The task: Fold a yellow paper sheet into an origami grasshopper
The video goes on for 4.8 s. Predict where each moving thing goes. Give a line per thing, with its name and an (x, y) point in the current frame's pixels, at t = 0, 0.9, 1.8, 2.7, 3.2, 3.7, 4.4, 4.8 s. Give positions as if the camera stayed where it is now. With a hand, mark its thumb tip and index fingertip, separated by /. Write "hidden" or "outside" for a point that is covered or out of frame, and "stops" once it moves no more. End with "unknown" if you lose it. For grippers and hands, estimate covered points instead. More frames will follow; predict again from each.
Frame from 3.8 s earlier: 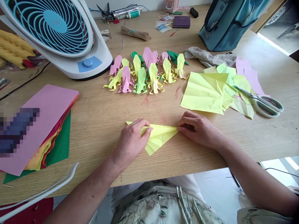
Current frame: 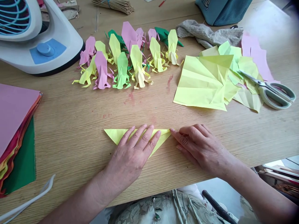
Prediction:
yellow paper folded into a triangle: (141, 138) (142, 138) (143, 149) stops
left hand: (147, 147)/(159, 133) (146, 147)/(162, 134) (148, 159)/(165, 146) (148, 159)/(165, 146) (149, 159)/(165, 145) stops
right hand: (179, 145)/(171, 131) (179, 147)/(170, 132) (182, 158)/(172, 145) (183, 158)/(174, 141) (182, 158)/(175, 142) (181, 157)/(176, 141) (185, 155)/(175, 143) (185, 156)/(174, 143)

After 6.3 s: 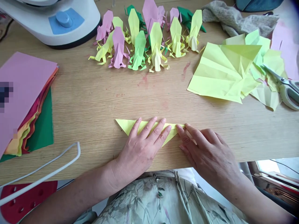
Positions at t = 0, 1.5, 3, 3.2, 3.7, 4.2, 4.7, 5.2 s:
left hand: (156, 139)/(171, 128) (164, 153)/(166, 129) (165, 156)/(165, 128) unknown
right hand: (185, 143)/(179, 128) (179, 145)/(174, 131) (179, 146)/(173, 132) (179, 146)/(173, 131) (178, 145)/(173, 130) (172, 147)/(166, 131) (166, 146)/(164, 136) (165, 147)/(164, 133)

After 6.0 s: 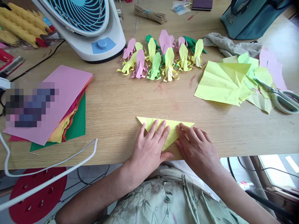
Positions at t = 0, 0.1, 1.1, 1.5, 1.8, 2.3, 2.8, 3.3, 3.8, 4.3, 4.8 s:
yellow paper folded into a triangle: (166, 131) (166, 131) (165, 129) (165, 129) (163, 130) (162, 130) (160, 130) (162, 135) (157, 143) (163, 136) (169, 145)
left hand: (173, 154)/(170, 128) (173, 154)/(170, 127) (175, 152)/(169, 127) (175, 151)/(167, 128) (170, 152)/(160, 132) (162, 152)/(155, 135) (159, 153)/(154, 136) (155, 152)/(149, 130) (161, 137)/(156, 133) (170, 149)/(167, 147) (179, 172)/(184, 170)
right hand: (179, 139)/(177, 129) (179, 139)/(177, 128) (172, 136)/(170, 126) (172, 137)/(169, 127) (172, 137)/(170, 125) (169, 136)/(168, 124) (165, 136)/(164, 119) (175, 135)/(178, 137) (168, 150)/(179, 157) (181, 135)/(170, 136) (193, 114)/(179, 106)

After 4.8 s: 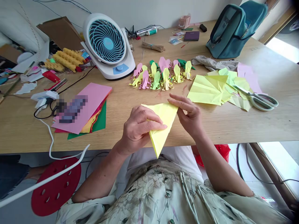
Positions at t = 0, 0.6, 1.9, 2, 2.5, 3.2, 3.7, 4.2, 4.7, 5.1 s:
yellow paper folded into a triangle: (160, 123) (150, 111) (152, 117) (152, 114) (153, 118) (164, 117) (167, 119) (169, 122) (169, 120) (164, 107)
left hand: (163, 130)/(166, 130) (152, 106)/(150, 107) (146, 105)/(143, 110) (147, 104)/(143, 110) (152, 112)/(151, 115) (146, 112)/(146, 106) (160, 115)/(161, 115) (162, 122)/(169, 123) (164, 117)/(166, 112) (163, 105)/(161, 107)
right hand: (177, 107)/(167, 102) (164, 124)/(164, 130) (170, 120)/(168, 114) (169, 121)/(163, 109) (164, 115)/(167, 96) (174, 110)/(173, 107) (175, 117)/(175, 111) (174, 119)/(184, 106) (173, 117)/(183, 97) (169, 108)/(170, 108)

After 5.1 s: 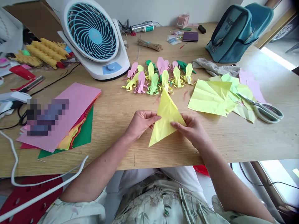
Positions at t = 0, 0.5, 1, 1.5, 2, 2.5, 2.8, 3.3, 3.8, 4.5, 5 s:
left hand: (163, 117)/(161, 118) (161, 119)/(162, 118) (161, 119)/(160, 117) (157, 116)/(155, 114) (157, 117)/(154, 115) (157, 117)/(156, 115) (157, 116)/(155, 116) (159, 115)/(154, 114) (162, 117)/(155, 111) (162, 117)/(156, 110) (163, 118)/(158, 112)
right hand: (172, 122)/(172, 120) (170, 123)/(172, 121) (169, 121)/(173, 122) (175, 116)/(180, 118) (176, 115)/(181, 116) (179, 115)/(181, 115) (180, 114)/(181, 115) (180, 113)/(179, 114) (180, 114)/(180, 113) (182, 112)/(179, 111) (179, 113)/(180, 118)

